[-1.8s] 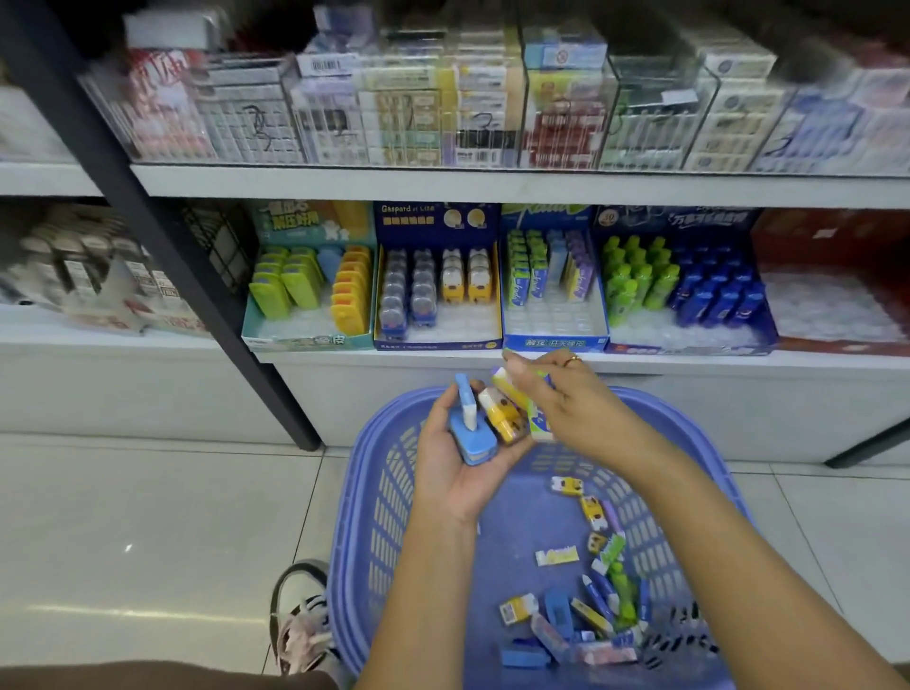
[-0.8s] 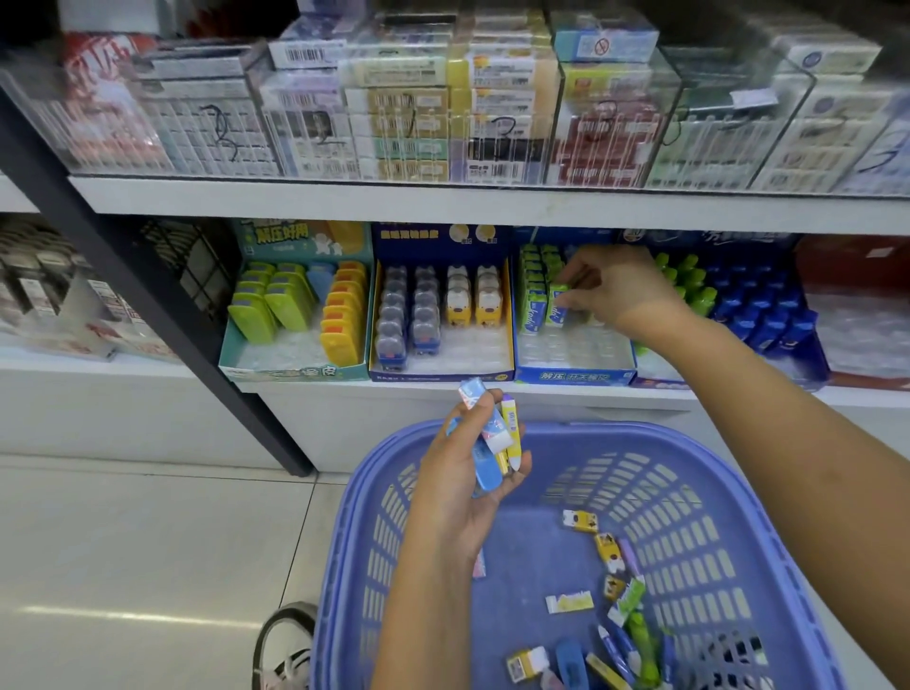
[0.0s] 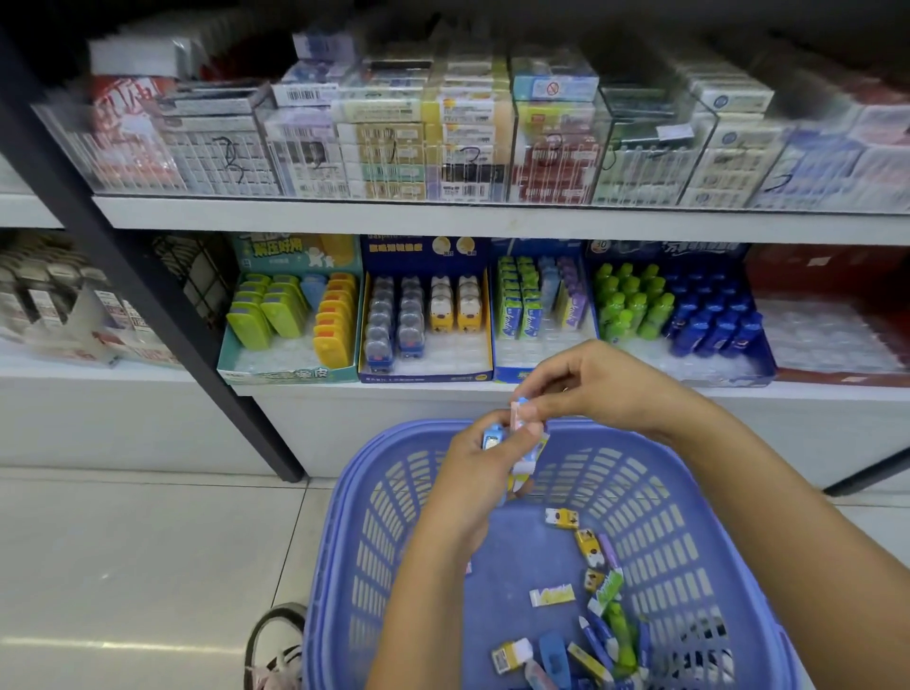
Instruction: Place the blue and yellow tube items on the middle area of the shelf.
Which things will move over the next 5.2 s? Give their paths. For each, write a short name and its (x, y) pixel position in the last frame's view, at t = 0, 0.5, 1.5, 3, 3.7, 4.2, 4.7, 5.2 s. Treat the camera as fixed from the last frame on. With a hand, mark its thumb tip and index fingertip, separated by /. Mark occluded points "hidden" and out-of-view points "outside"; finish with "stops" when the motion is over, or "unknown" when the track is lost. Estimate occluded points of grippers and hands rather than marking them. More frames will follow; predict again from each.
pink and blue tube: (520, 418) (555, 290) (551, 300) stops
yellow and purple tube: (535, 452) (511, 430) (540, 419) (576, 318) stops
small yellow bottle with white cap: (492, 445) (496, 442) (511, 434) (515, 416) (450, 372) (474, 322) hidden hidden
small flat light blue bottle: (493, 440) (484, 461) (490, 461) (498, 457) (429, 427) (410, 440) (386, 407) (302, 300)
left hand: (541, 418)/(547, 422) (499, 411)/(512, 388) (522, 431)/(538, 393) (518, 400)/(523, 402) (449, 377)/(443, 363) (396, 402)/(413, 401) (363, 382)/(372, 374) (283, 360)/(277, 345)
right hand: (516, 416)/(514, 409) (561, 274)/(555, 273) (535, 412)/(526, 389) (521, 416)/(521, 385) (459, 364)/(458, 339) (472, 321)/(464, 310) (413, 345)/(419, 332) (307, 303)/(305, 278)

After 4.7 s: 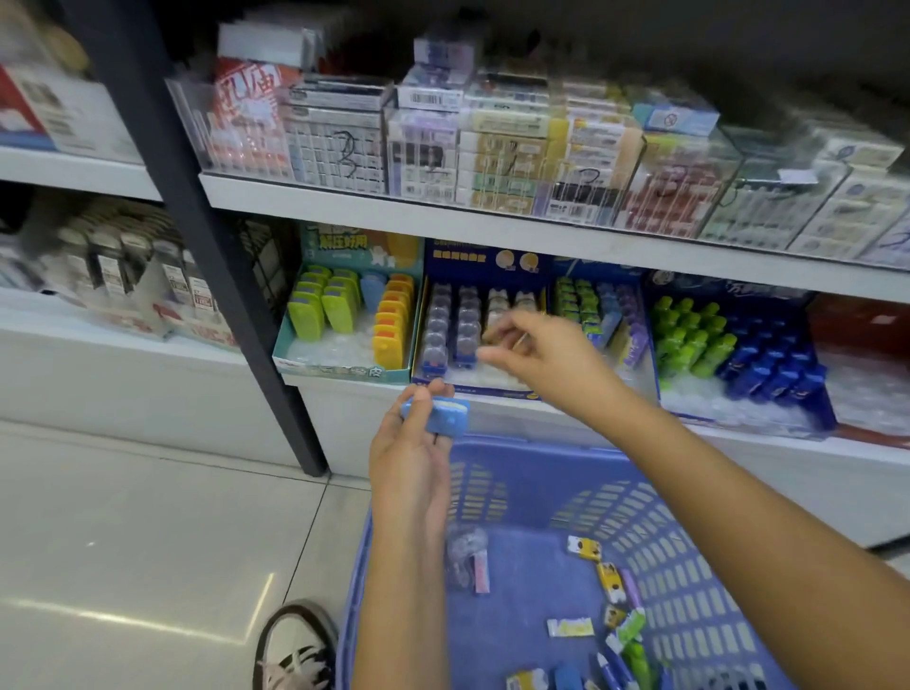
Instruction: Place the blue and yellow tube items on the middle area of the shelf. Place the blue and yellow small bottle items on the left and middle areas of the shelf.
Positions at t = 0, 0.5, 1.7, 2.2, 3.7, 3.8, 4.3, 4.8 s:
small flat light blue bottle: (441, 415) (376, 299) (371, 302) stops
yellow and purple tube: (570, 627) (570, 627) (570, 627) (570, 627) (557, 650) (570, 605) (596, 480) (649, 436)
small flat light blue bottle: hidden hidden hidden outside outside (523, 680) (604, 511) (630, 499)
small flat light blue bottle: (570, 688) (570, 688) (570, 688) (570, 688) outside (584, 664) (597, 544) (623, 509)
small yellow bottle with white cap: (528, 681) (528, 681) (528, 681) (528, 681) hidden hidden (568, 537) (596, 515)
pink and blue tube: outside outside outside outside (571, 670) (576, 622) (597, 557) (627, 463)
left hand: (424, 388)/(431, 380) (347, 357)/(339, 340) (366, 394)/(338, 345) (514, 557)/(512, 529) outside (527, 657)/(505, 669) (569, 473)/(597, 491) (587, 447)/(617, 460)
right hand: (477, 356)/(483, 344) (382, 303)/(382, 277) (378, 283)/(383, 273) (546, 567)/(534, 518) (552, 679)/(573, 678) (555, 624)/(583, 638) (587, 507)/(581, 462) (654, 434)/(638, 442)

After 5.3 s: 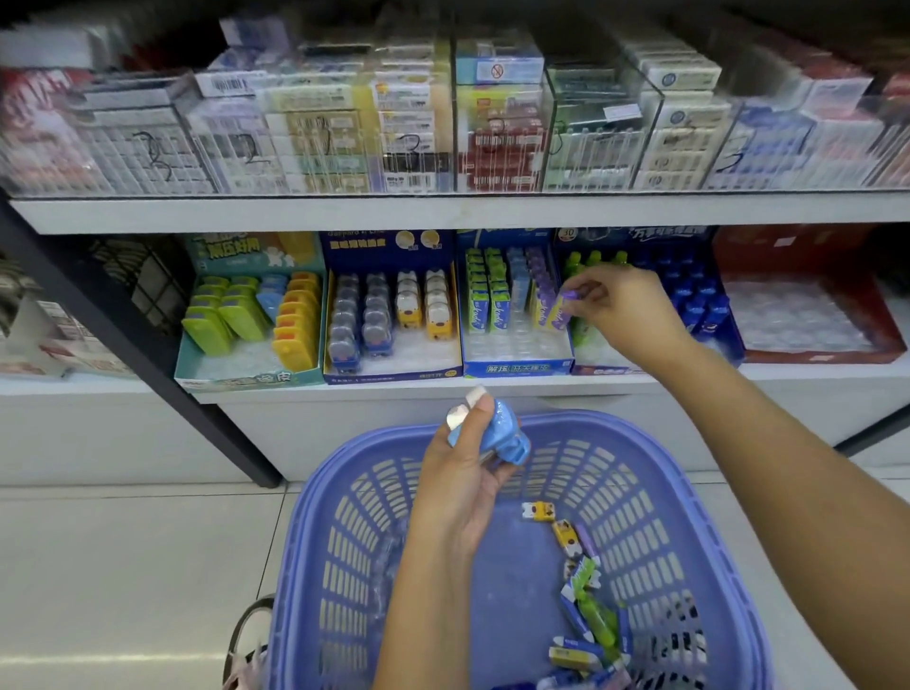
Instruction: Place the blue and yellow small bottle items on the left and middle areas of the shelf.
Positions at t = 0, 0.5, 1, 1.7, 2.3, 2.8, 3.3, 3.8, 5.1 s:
yellow and purple tube: (562, 309) (545, 318) stops
small flat light blue bottle: (493, 424) (486, 417) (473, 419) (257, 304) (260, 317) (259, 317) (266, 315) stops
small flat light blue bottle: (513, 448) (503, 438) (493, 444) (255, 452) (210, 469) (208, 467) (208, 466) (280, 449) (464, 418)
small yellow bottle with white cap: (459, 417) (447, 408) (347, 423) (203, 443) (168, 460) (164, 456) (164, 452) (237, 432) (440, 410)
pink and blue tube: (478, 398) (472, 389) (461, 388) (246, 426) (221, 440) (224, 437) (227, 436) (275, 408) (521, 300)
left hand: (492, 399)/(496, 403) (474, 387)/(489, 391) (456, 394)/(482, 387) (254, 412)/(261, 403) (244, 429)/(245, 418) (248, 425)/(239, 416) (248, 426)/(243, 411) (301, 404)/(307, 385) (441, 388)/(458, 375)
right hand: (566, 306)/(563, 292) (547, 315)/(547, 302) (473, 422)/(479, 387) (275, 301)/(273, 281) (288, 303)/(291, 311) (266, 283)/(259, 293) (260, 301)/(286, 299) (284, 428)/(295, 414) (518, 291)/(518, 277)

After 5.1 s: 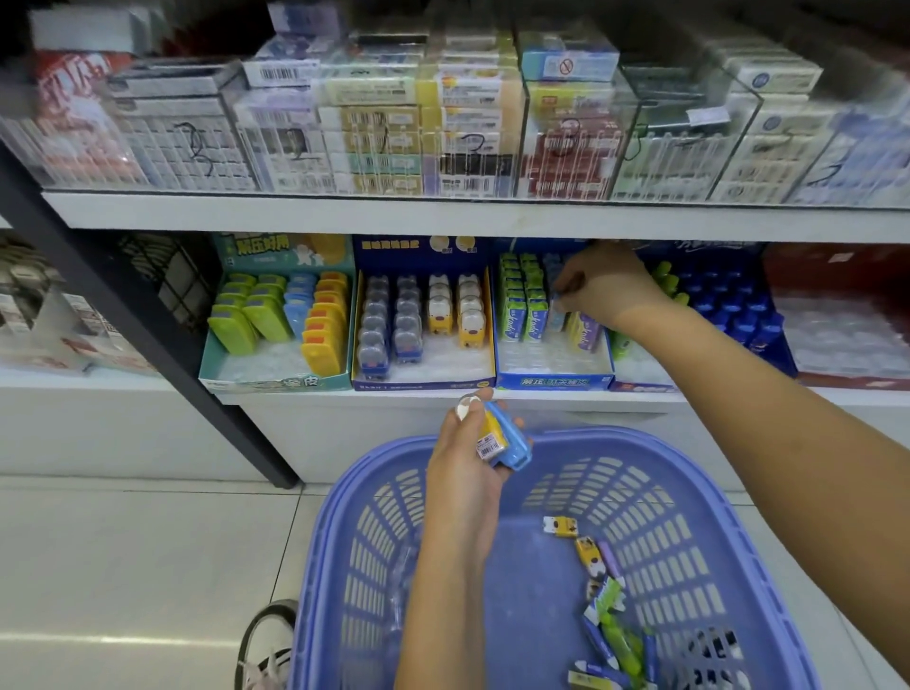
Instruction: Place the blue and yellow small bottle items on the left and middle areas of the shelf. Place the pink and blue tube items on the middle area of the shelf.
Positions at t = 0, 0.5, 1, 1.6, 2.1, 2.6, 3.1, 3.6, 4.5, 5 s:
small flat light blue bottle: (512, 441) (508, 452) (460, 440) (404, 425) (385, 427) (357, 398) (283, 310) (293, 325) stops
small yellow bottle with white cap: (485, 431) (484, 432) (459, 403) (443, 295) (446, 327) hidden hidden hidden hidden (439, 326)
left hand: (476, 402)/(495, 389) (470, 403)/(491, 392) (453, 405)/(475, 378) (393, 416)/(395, 394) (367, 408)/(381, 396) (358, 406)/(341, 373) (299, 392)/(260, 356) (298, 409)/(261, 364) (302, 409)/(278, 365) (442, 606)/(449, 602)
right hand: (555, 300)/(555, 285) (502, 421)/(501, 382) (461, 423)/(458, 391) (440, 301)/(418, 259) (444, 321)/(446, 305) (366, 350)/(391, 359) (283, 299)/(281, 278) (298, 312)/(303, 308) (294, 312)/(305, 298) (513, 582)/(488, 548)

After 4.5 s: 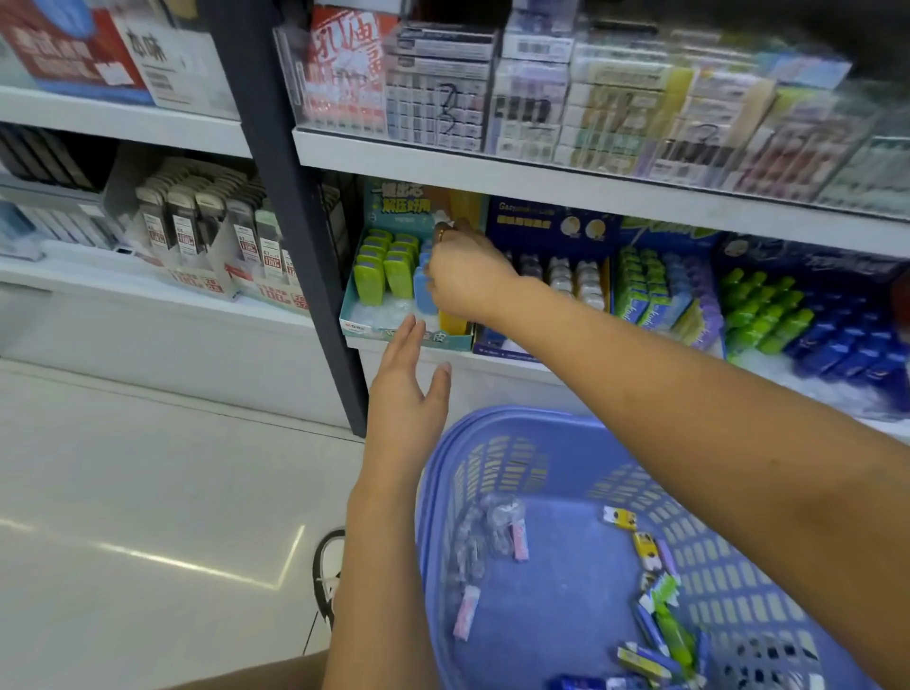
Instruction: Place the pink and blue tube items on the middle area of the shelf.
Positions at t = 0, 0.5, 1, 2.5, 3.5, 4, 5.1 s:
pink and blue tube: hidden outside outside outside (707, 533) (759, 487) (609, 297)
pink and blue tube: (466, 612) (468, 603) (469, 596) hidden (622, 528) (616, 509) (462, 434)
pink and blue tube: (519, 538) (519, 538) (540, 547) hidden (662, 537) (631, 479) (465, 403)
pink and blue tube: hidden hidden hidden (618, 659) (605, 497) (616, 480) (437, 389)
left hand: (440, 361)/(421, 318) (525, 565)/(527, 564) (477, 622)/(467, 621) (614, 679)/(599, 675) (608, 470)/(665, 495) (625, 442)/(655, 459) (456, 370)/(472, 368)
right hand: (436, 272)/(441, 261) (586, 559)/(560, 524) (557, 574)/(532, 537) outside (646, 503)/(634, 487) (728, 432)/(695, 430) (602, 297)/(611, 287)

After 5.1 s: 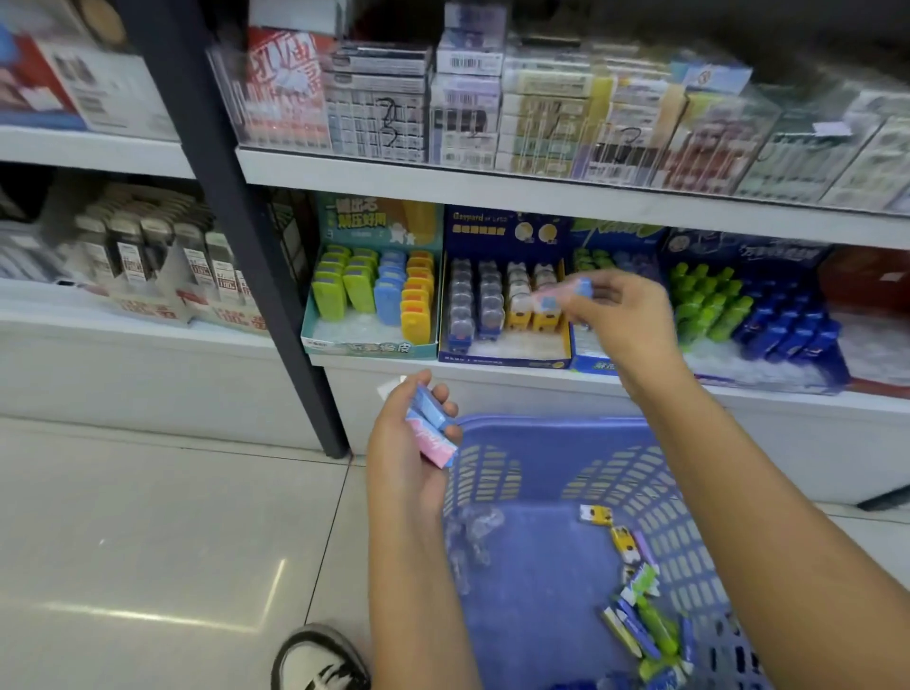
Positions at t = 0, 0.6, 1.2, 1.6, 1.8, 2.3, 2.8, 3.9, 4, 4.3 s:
pink and blue tube: (560, 294) (638, 305) (642, 309) (644, 313) (644, 313) (644, 313) hidden hidden hidden hidden
pink and blue tube: (429, 440) (504, 440) (526, 429) (566, 430) (631, 411) (687, 318) (634, 317) (642, 315) (642, 315) hidden
pink and blue tube: (431, 408) (509, 409) (525, 402) (553, 395) (576, 406) (595, 404) (599, 381) (662, 316) (651, 322) (633, 331)
pink and blue tube: (402, 397) (481, 395) (503, 394) (518, 393) (551, 406) (571, 404) (577, 382) (599, 400) stops
left hand: (420, 377)/(435, 373) (501, 379)/(516, 380) (505, 381)/(532, 377) (533, 379)/(547, 367) (562, 384)/(579, 376) (579, 386)/(596, 378) (592, 369)/(605, 357) (587, 370)/(621, 383) (584, 373)/(615, 385) (589, 371)/(624, 374)
right hand: (555, 295)/(563, 286) (649, 293)/(653, 282) (617, 319)/(628, 313) (587, 447)/(587, 439) (644, 421)/(647, 410) (693, 306)/(705, 290) (638, 313)/(631, 301) (672, 314)/(666, 301) (662, 320)/(653, 305) (640, 324)/(631, 309)

